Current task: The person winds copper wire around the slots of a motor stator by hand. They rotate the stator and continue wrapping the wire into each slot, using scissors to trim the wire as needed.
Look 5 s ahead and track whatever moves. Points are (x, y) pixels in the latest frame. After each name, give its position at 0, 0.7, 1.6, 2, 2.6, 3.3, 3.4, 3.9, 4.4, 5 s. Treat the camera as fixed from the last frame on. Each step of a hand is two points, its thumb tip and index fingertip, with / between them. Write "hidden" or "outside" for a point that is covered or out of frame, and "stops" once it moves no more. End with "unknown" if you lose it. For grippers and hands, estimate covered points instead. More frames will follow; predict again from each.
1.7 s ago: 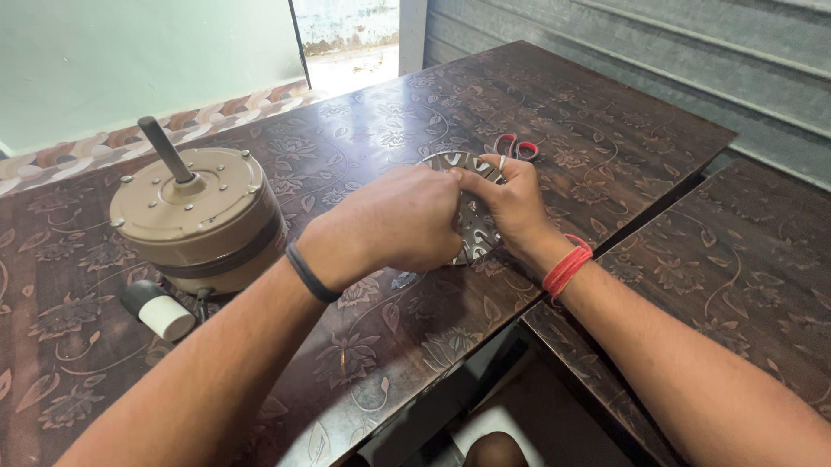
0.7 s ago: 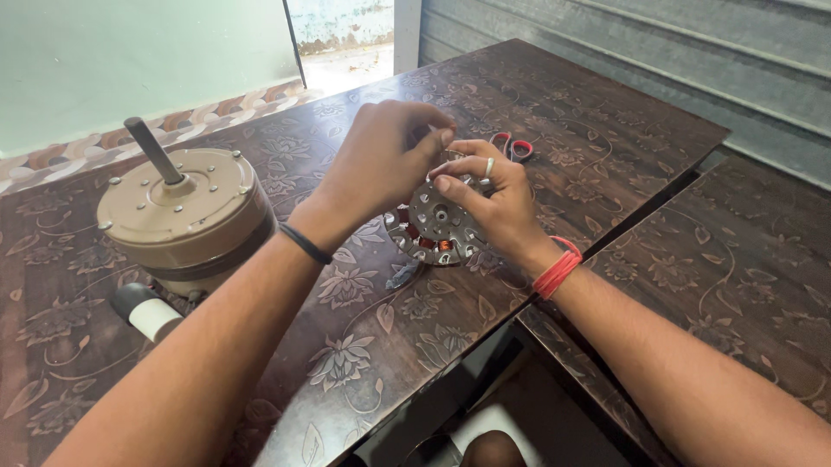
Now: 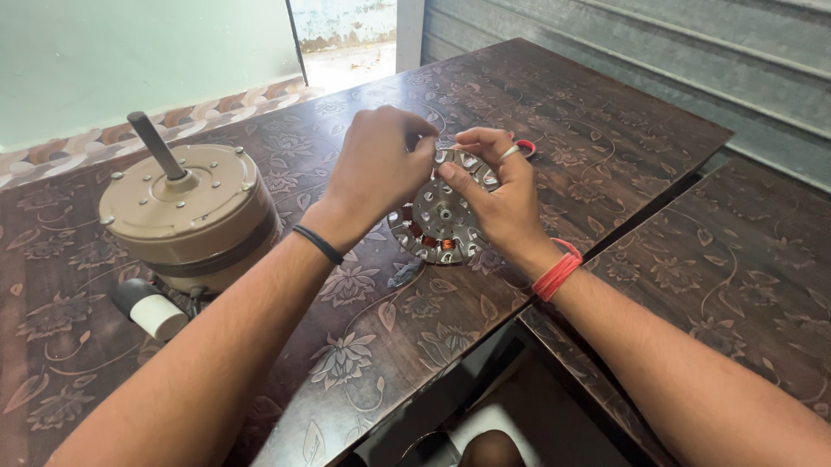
left hand: (427, 138)/(433, 133) (418, 165)/(410, 170) (433, 177)/(409, 195) (437, 176)/(417, 183) (430, 207)/(426, 231) (432, 222)/(421, 242) (431, 226)/(418, 244) (433, 231)/(426, 236) (429, 127)/(423, 112) (441, 176)/(443, 149)
right hand: (444, 170)/(458, 142) (445, 173)/(450, 148) (463, 177)/(453, 176) (463, 176)/(450, 174) (461, 181)/(455, 178) (466, 170)/(457, 168) (465, 170)/(457, 169) (460, 178)/(454, 174) (474, 166)/(461, 159) (462, 172)/(455, 167)

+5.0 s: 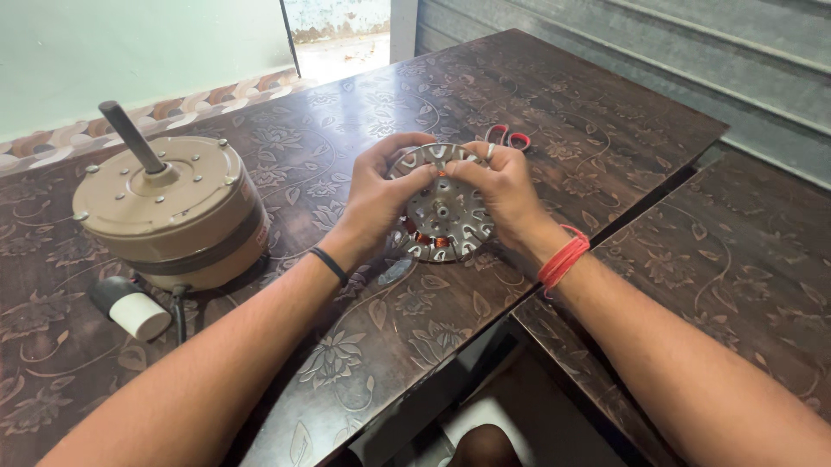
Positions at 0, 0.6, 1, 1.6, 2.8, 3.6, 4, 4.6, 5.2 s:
left hand: (434, 171)/(435, 143) (434, 170)/(436, 148) (431, 171)/(433, 150) (426, 162)/(430, 149) (443, 170)/(443, 167) (444, 168)/(429, 179) (451, 253)/(408, 226) (433, 241)/(415, 215) (436, 213)/(435, 212)
right hand: (454, 166)/(448, 161) (453, 167)/(448, 160) (449, 173)/(444, 167) (444, 173)/(440, 166) (460, 173)/(454, 163) (457, 177)/(451, 166) (454, 175)/(451, 162) (445, 177)/(449, 144) (448, 173)/(449, 146)

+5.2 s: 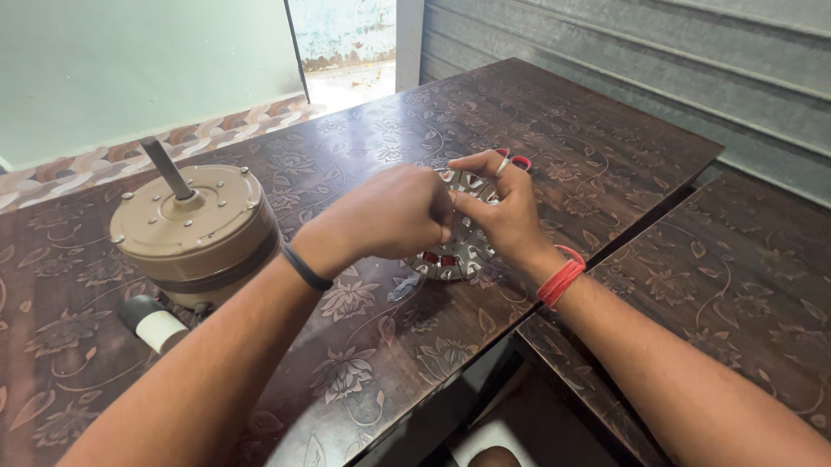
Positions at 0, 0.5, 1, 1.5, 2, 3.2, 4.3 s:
left hand: (440, 232)/(439, 231) (451, 160)/(450, 161) (440, 161)/(450, 150) (430, 168)/(428, 167) (413, 167)/(417, 166) (417, 196)/(410, 198) (431, 175)/(436, 165)
right hand: (451, 195)/(452, 170) (449, 199)/(446, 192) (449, 199)/(458, 167) (448, 181)/(457, 169) (446, 192)/(447, 168) (446, 198)/(438, 177) (456, 198)/(445, 179)

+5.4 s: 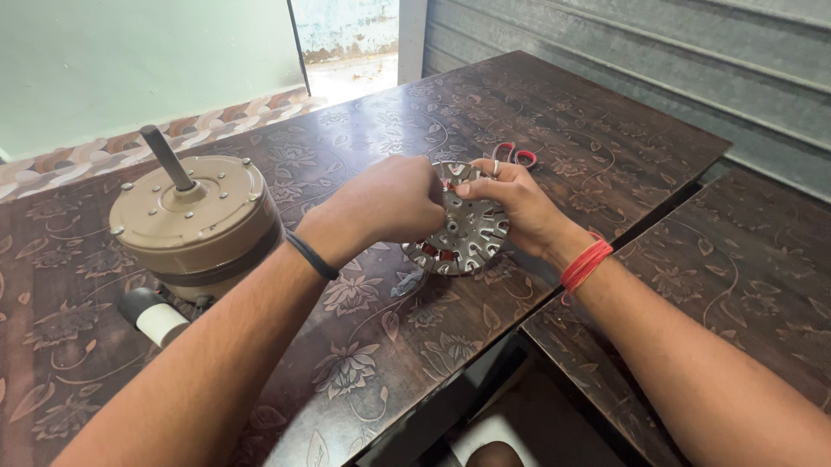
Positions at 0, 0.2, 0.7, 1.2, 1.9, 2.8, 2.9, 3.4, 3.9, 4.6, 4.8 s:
left hand: (428, 216)/(426, 214) (436, 207)/(417, 207) (457, 221)/(431, 210) (441, 157)/(438, 131) (442, 178)/(447, 164) (440, 177)/(446, 190) (441, 179)/(446, 191) (432, 166)/(402, 190) (437, 225)/(423, 230) (440, 240)/(430, 239) (433, 234)/(429, 240)
right hand: (463, 190)/(456, 177) (464, 190)/(457, 187) (465, 191)/(456, 168) (473, 188)/(458, 166) (471, 178)/(464, 182) (467, 186)/(459, 190) stops

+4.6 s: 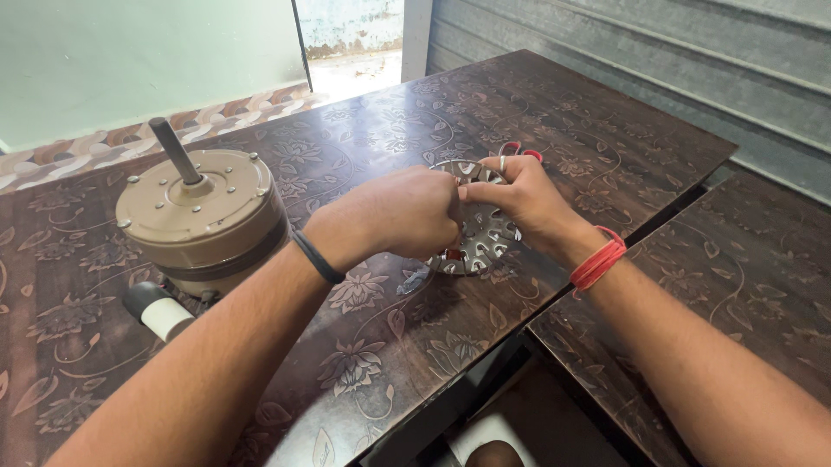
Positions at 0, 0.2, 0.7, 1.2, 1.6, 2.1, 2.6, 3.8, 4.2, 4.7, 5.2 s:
left hand: (447, 238)/(436, 237) (440, 232)/(435, 238) (441, 233)/(440, 241) (439, 247)/(435, 251) (429, 250)/(424, 258) (456, 229)/(479, 240) (475, 129)/(466, 149) (451, 137)/(446, 143) (449, 141)/(460, 135) (444, 140)/(460, 120) (429, 152)/(432, 159)
right hand: (465, 194)/(459, 189) (470, 194)/(464, 190) (474, 194)/(464, 181) (465, 190)/(463, 187) (467, 190)/(461, 188) (472, 185)/(466, 182) (475, 190)/(465, 190) (485, 172)/(479, 155) (485, 174)/(474, 156) (481, 189)/(466, 149) (477, 187)/(463, 168)

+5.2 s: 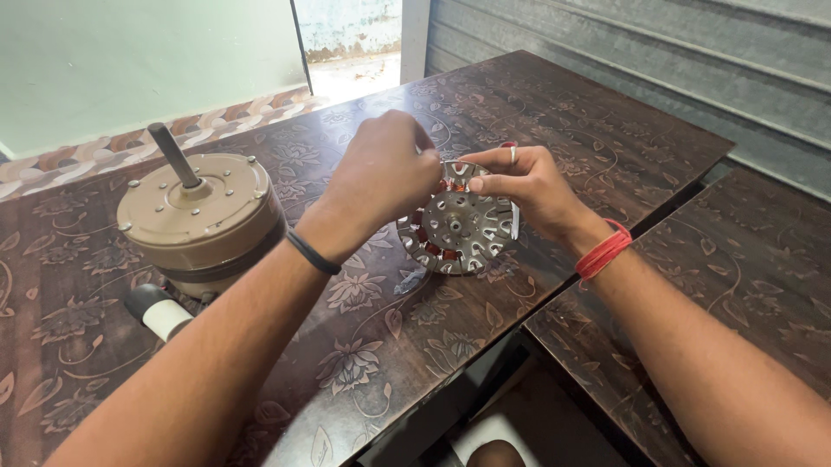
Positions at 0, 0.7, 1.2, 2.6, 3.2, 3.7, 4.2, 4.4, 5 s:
left hand: (424, 153)/(428, 159) (436, 197)/(416, 213) (430, 204)/(412, 228) (425, 269)/(411, 290) (445, 243)/(417, 234) (448, 190)/(448, 165) (449, 193)/(449, 168) (449, 192)/(451, 170) (450, 187)/(455, 185)
right hand: (473, 187)/(459, 168) (463, 194)/(456, 191) (461, 194)/(450, 186) (464, 201)/(457, 186) (461, 194)/(459, 195) (473, 178)/(467, 177) (467, 186)/(462, 184) stops

